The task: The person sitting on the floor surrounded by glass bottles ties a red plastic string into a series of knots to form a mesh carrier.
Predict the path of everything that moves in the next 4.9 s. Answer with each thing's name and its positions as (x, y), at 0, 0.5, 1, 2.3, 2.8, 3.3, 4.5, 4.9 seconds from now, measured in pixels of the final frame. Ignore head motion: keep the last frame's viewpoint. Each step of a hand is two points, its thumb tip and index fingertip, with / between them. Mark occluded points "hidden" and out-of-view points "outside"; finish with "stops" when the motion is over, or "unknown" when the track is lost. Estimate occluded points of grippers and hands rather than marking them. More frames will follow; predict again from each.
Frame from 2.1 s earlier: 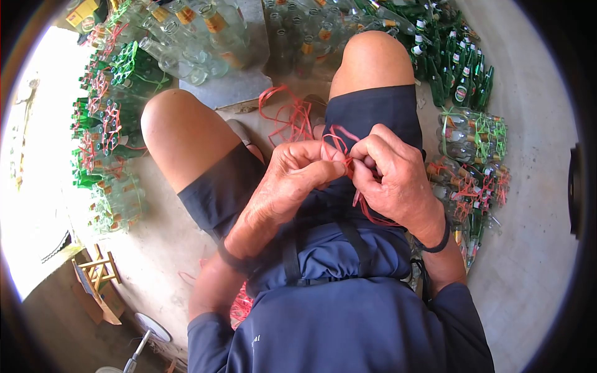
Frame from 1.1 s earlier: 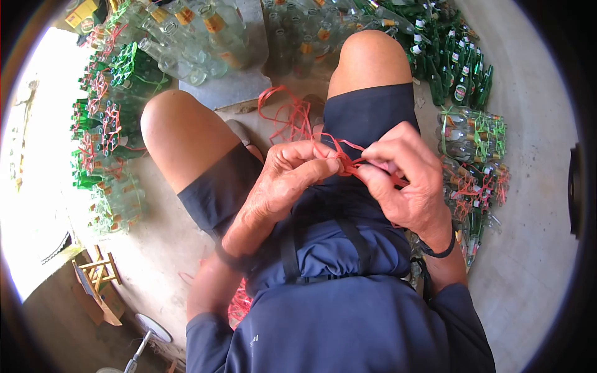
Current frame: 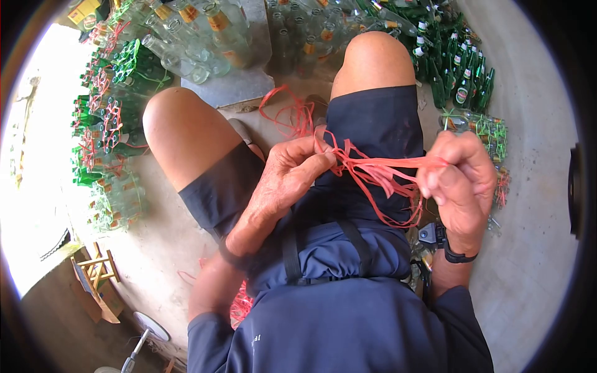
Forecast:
red plastic string bunch: (359, 166) (360, 170) (362, 171) (365, 171) (370, 171) (371, 171) (366, 170) (362, 164)
right hand: (443, 168)/(443, 164) (416, 204)/(419, 183) (451, 196)/(433, 198) (416, 162)/(415, 162) (478, 126)/(473, 121) (506, 101)/(490, 92) (450, 146)/(456, 136) (385, 169)/(390, 171)

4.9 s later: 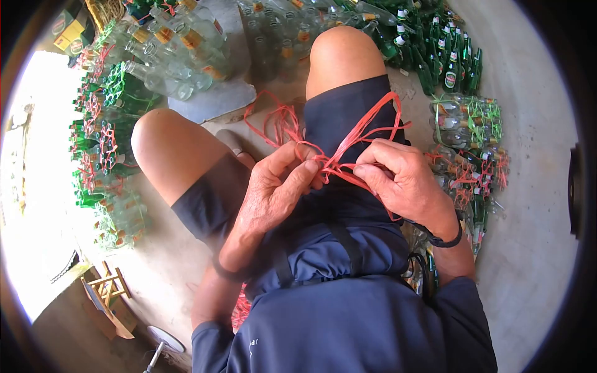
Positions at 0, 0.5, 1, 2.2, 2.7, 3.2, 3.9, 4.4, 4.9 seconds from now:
red plastic string bunch: (336, 163) (340, 164) (339, 163) (345, 166) (346, 168) (350, 166) (344, 161) (363, 111) (328, 74)
left hand: (314, 160)/(319, 167) (317, 163)/(321, 171) (313, 158)/(321, 167) (322, 173)/(323, 173) (318, 172)/(320, 170) (314, 172)/(317, 173) (321, 159)/(324, 160) (309, 78)/(322, 71) (240, 30)/(251, 17)
right hand: (360, 166)/(366, 167) (373, 157)/(376, 164) (376, 152)/(381, 159) (403, 123)/(401, 113) (415, 113)/(408, 112) (412, 91)/(406, 80) (388, 144)/(389, 134) (436, 115)/(434, 103) (403, 172)/(403, 154)

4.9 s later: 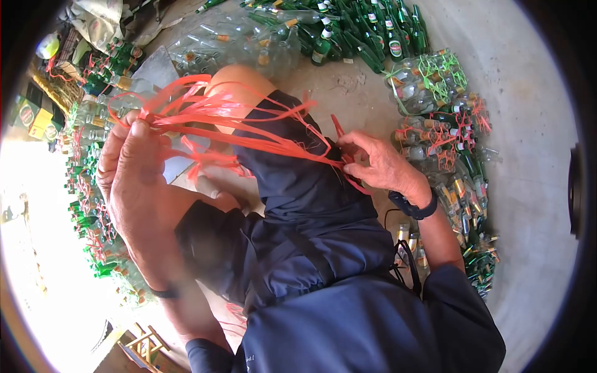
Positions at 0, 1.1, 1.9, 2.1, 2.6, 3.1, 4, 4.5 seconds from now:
red plastic string bunch: (219, 119) (271, 124) (252, 143) (247, 142) (241, 144) (238, 148) (240, 155) (255, 141)
left hand: (132, 131)/(137, 115) (147, 136)/(153, 127) (212, 150)/(223, 146) (214, 155)/(229, 150) (215, 153)/(231, 156) (217, 156)/(233, 163) (212, 161)/(228, 157) (209, 168)/(223, 166)
right hand: (349, 166)/(342, 148) (432, 128)/(427, 121) (342, 176)/(339, 160) (281, 174)/(269, 146) (260, 168)/(258, 153) (246, 165)/(241, 155) (261, 162)/(262, 158) (283, 138)/(281, 138)

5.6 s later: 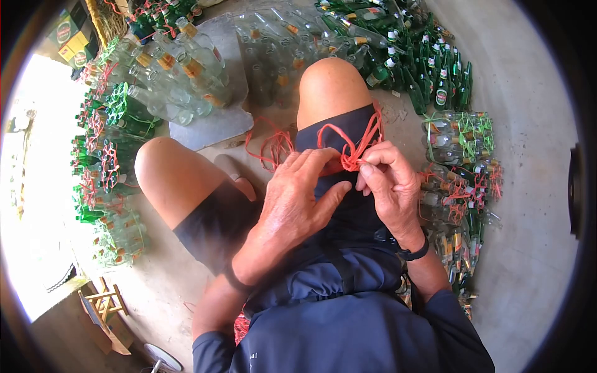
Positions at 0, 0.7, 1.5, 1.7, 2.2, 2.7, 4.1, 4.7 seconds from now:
red plastic string bunch: (351, 159) (339, 158) (328, 157) (321, 158) (320, 160) (322, 164) (329, 167) (332, 168)
left hand: (344, 187)/(334, 156) (319, 166)/(321, 161) (308, 162)/(313, 158) (310, 162)/(315, 160) (307, 162)/(311, 158) (314, 169)/(316, 167) (271, 196)/(274, 201) (268, 208)/(270, 205)
right hand: (366, 166)/(366, 165) (395, 138)/(391, 114) (411, 109)/(405, 92) (344, 175)/(347, 159) (337, 172)/(339, 167) (331, 183)/(334, 167) (345, 159)/(350, 161) (349, 159)/(354, 161)

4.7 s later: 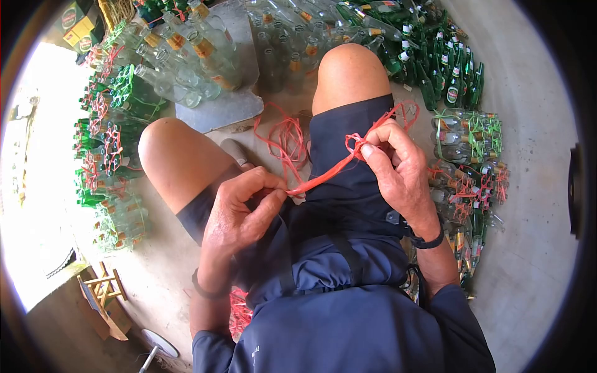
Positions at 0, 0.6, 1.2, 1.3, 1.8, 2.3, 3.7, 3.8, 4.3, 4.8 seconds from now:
red plastic string bunch: (349, 156) (356, 154) (353, 156) (353, 157) (350, 163) (347, 170) (371, 169) (372, 165) (373, 177) (386, 178)
left hand: (280, 194)/(282, 191) (312, 165)/(315, 160) (342, 154)/(349, 143) (347, 155)/(349, 148) (338, 157)/(335, 157) (310, 135)/(318, 137) (357, 141)/(371, 142) (365, 144)/(378, 143) (334, 142)/(337, 141) (308, 125)/(309, 125)
right hand: (367, 147)/(371, 150) (368, 156)/(371, 154) (361, 161)/(365, 158) (361, 162)/(365, 160) (360, 166)/(364, 164) (358, 174)/(363, 172) (380, 165)/(386, 140) (371, 166)/(371, 154) (445, 183)/(438, 195) (507, 195)/(486, 203)

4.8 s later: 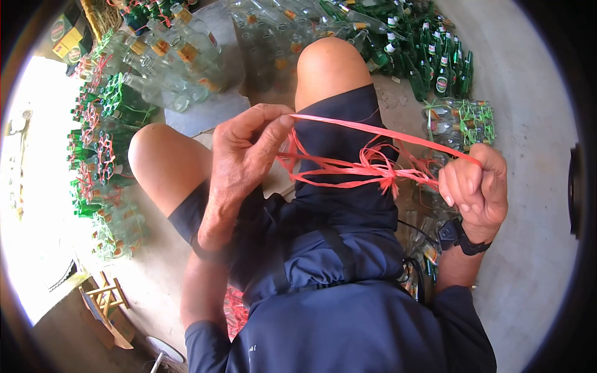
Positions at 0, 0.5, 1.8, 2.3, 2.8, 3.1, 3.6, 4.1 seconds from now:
red plastic string bunch: (368, 168) (382, 165) (398, 167) (395, 169) (403, 171) (401, 169) (400, 172) (387, 168)
left hand: (289, 121)/(291, 120) (266, 119)/(270, 116) (389, 172)/(394, 164) (365, 170)/(372, 165) (380, 167)/(398, 159) (391, 177)/(398, 167) (386, 179)/(393, 171) (372, 169)/(377, 164)
right hand: (499, 177)/(477, 188) (471, 140)/(454, 157) (453, 104)/(433, 126) (472, 111)/(453, 131) (469, 108)/(445, 130) (459, 100)/(437, 123) (453, 89)/(434, 108) (416, 140)/(408, 140)

